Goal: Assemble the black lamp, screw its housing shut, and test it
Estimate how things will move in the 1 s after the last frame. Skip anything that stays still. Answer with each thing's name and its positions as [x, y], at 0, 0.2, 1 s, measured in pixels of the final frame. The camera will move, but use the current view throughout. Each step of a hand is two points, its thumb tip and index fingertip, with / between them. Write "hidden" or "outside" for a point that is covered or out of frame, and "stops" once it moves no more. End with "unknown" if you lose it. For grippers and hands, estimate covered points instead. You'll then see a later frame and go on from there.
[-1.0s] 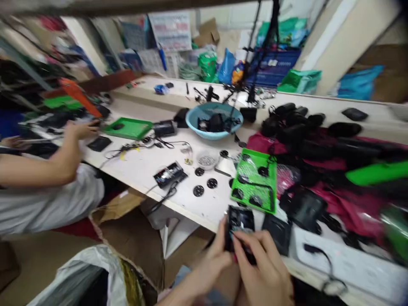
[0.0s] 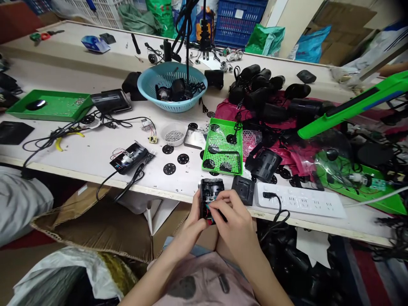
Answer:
left hand: [207, 222]/[203, 188] [205, 222]/[198, 190] [204, 212]/[202, 185]
right hand: [216, 205]/[210, 211] [214, 203]/[209, 210] [243, 216]/[239, 211]

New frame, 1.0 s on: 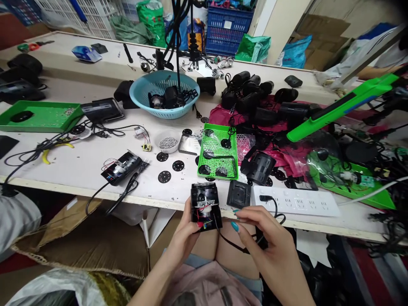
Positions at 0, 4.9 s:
black lamp body with lens and power cord: [206, 206] [196, 272]
left hand: [201, 221]/[199, 192] [175, 267]/[200, 263]

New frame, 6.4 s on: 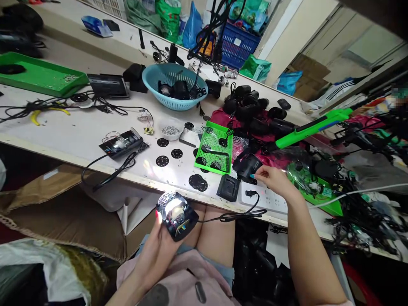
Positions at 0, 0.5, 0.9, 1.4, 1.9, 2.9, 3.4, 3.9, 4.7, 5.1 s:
black lamp body with lens and power cord: [177, 215] [185, 218] [187, 216] [190, 219] [200, 215] [202, 218] [203, 218] [204, 219] stops
left hand: [156, 213]/[174, 200] [164, 213]/[184, 203] [171, 209]/[190, 200] [174, 214]/[189, 208] [188, 206]/[202, 198] [192, 205]/[201, 199] [193, 207]/[203, 204] [195, 207]/[205, 204] stops
right hand: [253, 178]/[257, 179] [246, 190]/[258, 193] [246, 190]/[258, 193] [251, 185]/[257, 189] [227, 206]/[213, 207] [229, 203]/[213, 207] [229, 202]/[214, 210] [224, 202]/[209, 208] [222, 206]/[208, 213] [216, 210]/[205, 218]

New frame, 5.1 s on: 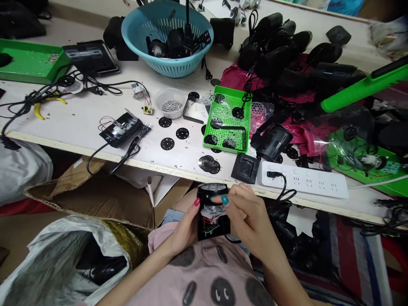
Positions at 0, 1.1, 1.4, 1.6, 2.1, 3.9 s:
black lamp body with lens and power cord: [214, 211] [195, 214] [198, 214] [196, 218] [199, 223] [190, 213]
left hand: [202, 198]/[217, 192] [181, 208]/[194, 203] [186, 212]/[198, 210] [184, 214]/[194, 216] [185, 220]/[197, 221] [177, 212]/[188, 212]

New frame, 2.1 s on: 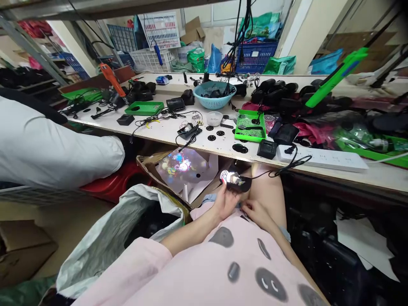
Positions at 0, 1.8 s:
black lamp body with lens and power cord: [235, 180] [228, 174]
left hand: [225, 180]/[234, 178] [219, 174]/[227, 172]

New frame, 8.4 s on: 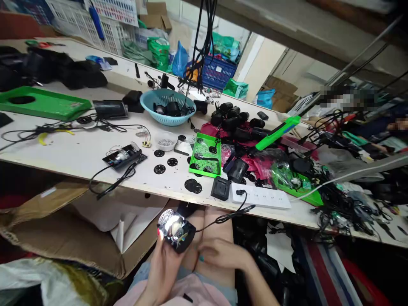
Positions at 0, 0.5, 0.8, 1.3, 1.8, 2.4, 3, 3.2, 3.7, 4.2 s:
black lamp body with lens and power cord: [177, 230] [185, 221] [185, 222] [190, 220] [190, 224] [188, 222] [197, 223] [198, 219] [190, 199] [198, 199]
black curved housing cover: [237, 168] [235, 167] [243, 166] [199, 213] [197, 219] [193, 220] [198, 223] [200, 219] [191, 200] [199, 201]
left hand: [160, 233]/[169, 218] [168, 217]/[178, 207] [168, 216]/[182, 209] [182, 212]/[198, 206] [178, 211]/[198, 205] [196, 220]/[190, 203] [202, 227]/[200, 209] [204, 222]/[197, 207] [191, 195]/[192, 195] [199, 195]/[198, 194]

